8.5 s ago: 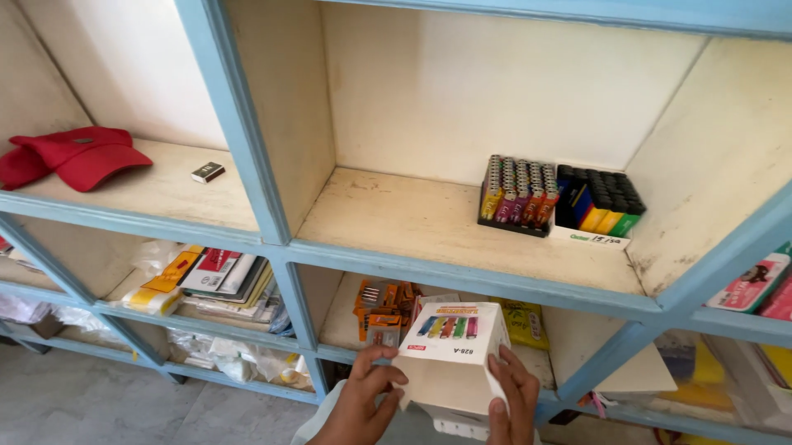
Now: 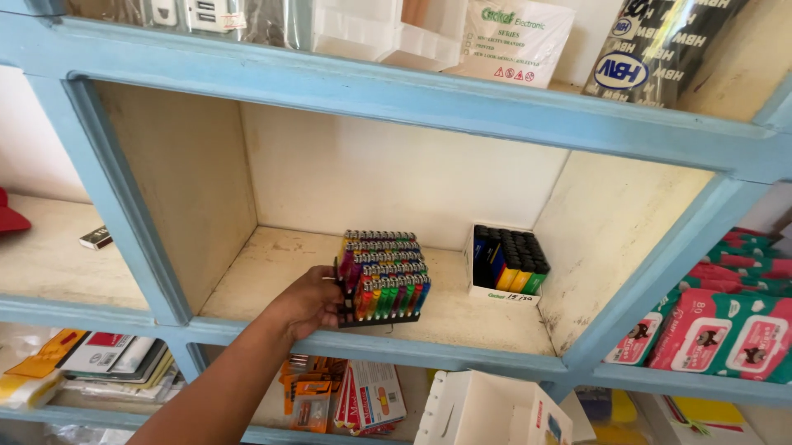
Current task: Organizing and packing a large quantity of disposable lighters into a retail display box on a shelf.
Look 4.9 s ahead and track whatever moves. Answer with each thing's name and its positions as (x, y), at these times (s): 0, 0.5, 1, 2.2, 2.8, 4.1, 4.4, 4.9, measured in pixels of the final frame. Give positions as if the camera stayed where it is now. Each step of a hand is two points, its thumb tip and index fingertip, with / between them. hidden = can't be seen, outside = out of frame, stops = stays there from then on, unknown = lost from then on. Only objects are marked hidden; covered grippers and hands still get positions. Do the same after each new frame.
black tray of colorful metal-topped lighters: (382, 278) (399, 328) outside outside outside outside outside outside
left hand: (341, 292)/(344, 273) (342, 348)/(355, 311) outside/(298, 428) outside outside outside outside outside

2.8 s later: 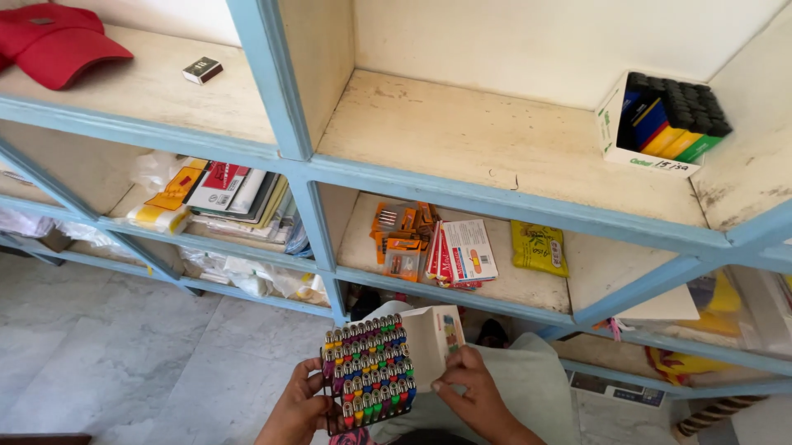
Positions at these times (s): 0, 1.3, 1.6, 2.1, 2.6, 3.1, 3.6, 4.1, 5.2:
white cardboard lighter box: (433, 346) (431, 341) (432, 349) (431, 349) (435, 350) (445, 355) (446, 346) (450, 352) (474, 397)
black tray of colorful metal-topped lighters: (369, 372) (371, 368) (369, 371) (365, 372) (369, 370) (367, 367) (366, 363) (381, 387) (374, 392)
right hand: (437, 391)/(444, 388) (433, 349)/(432, 310) (398, 323)/(393, 311) (398, 336)/(384, 312) (419, 317)/(435, 303) (464, 330)/(446, 337) (470, 321)/(449, 324) (471, 326)/(453, 330) (514, 369)/(494, 364)

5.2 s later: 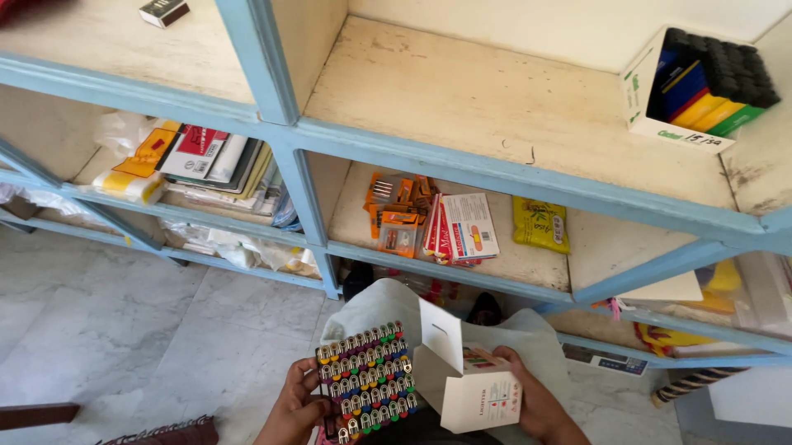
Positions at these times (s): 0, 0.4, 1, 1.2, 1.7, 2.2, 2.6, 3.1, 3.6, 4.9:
white cardboard lighter box: (470, 386) (477, 342) (474, 366) (457, 351) (439, 357) (449, 337) (469, 337) (474, 306) (476, 304) (469, 339)
black tray of colorful metal-topped lighters: (368, 382) (372, 383) (371, 380) (366, 379) (352, 364) (363, 362) (356, 362) (361, 353) (365, 353) (375, 359)
left hand: (324, 404)/(321, 361) (328, 409)/(325, 359) (326, 404)/(324, 357) (323, 408)/(319, 361) (318, 397)/(311, 354) (327, 400)/(319, 353) (322, 396)/(314, 351) (324, 391)/(315, 344) (328, 388)/(319, 343) (335, 394)/(327, 347)
right hand: (513, 359)/(492, 353) (518, 354)/(504, 326) (503, 317)/(470, 341) (483, 303)/(456, 339) (489, 393)/(458, 331) (499, 325)/(469, 309) (525, 294)/(491, 300) (537, 325)/(510, 302) (537, 326)/(508, 302) (501, 298)/(473, 306)

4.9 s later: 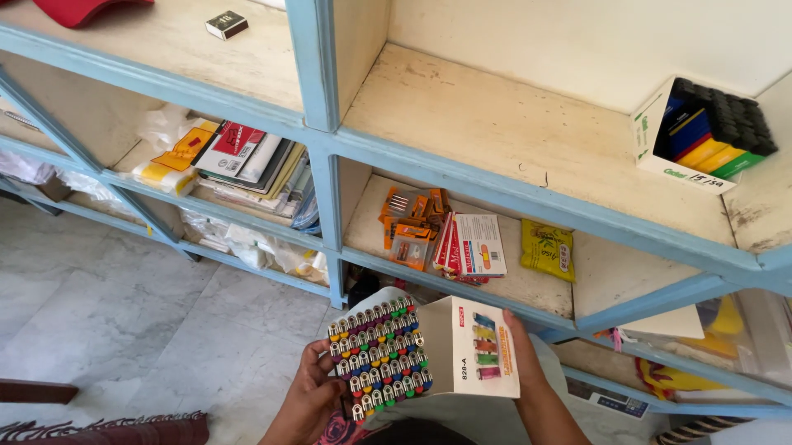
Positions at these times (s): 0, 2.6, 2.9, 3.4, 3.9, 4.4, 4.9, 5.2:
white cardboard lighter box: (471, 349) (464, 406) (466, 398) (467, 394) (476, 387) (468, 371) (470, 366) (475, 361)
black tray of colorful metal-topped lighters: (380, 358) (384, 403) (392, 404) (388, 404) (394, 400) (398, 373) (403, 362) (400, 363)
left hand: (340, 389)/(335, 343) (360, 412)/(356, 371) (358, 417)/(357, 375) (358, 414)/(360, 370) (354, 411)/(353, 371) (355, 398)/(359, 353) (357, 382)/(364, 341) (360, 376)/(365, 332)
right hand: (506, 310)/(478, 317) (437, 338)/(438, 344) (496, 330)/(495, 324) (490, 369)/(463, 373) (497, 362)/(472, 361) (489, 353)/(465, 353) (492, 352)/(468, 347) (500, 345)/(477, 341)

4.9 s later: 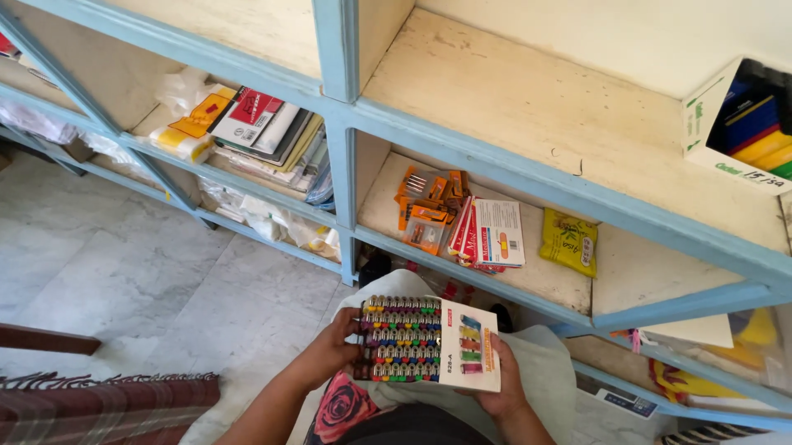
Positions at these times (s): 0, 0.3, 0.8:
white cardboard lighter box: (469, 347) (475, 343) (498, 342)
black tray of colorful metal-topped lighters: (402, 339) (399, 339) (428, 317)
left hand: (356, 354)/(366, 315) (359, 348)/(367, 306) (371, 320)/(384, 273)
right hand: (493, 335)/(470, 329) (502, 329)/(479, 324) (518, 336)/(489, 317)

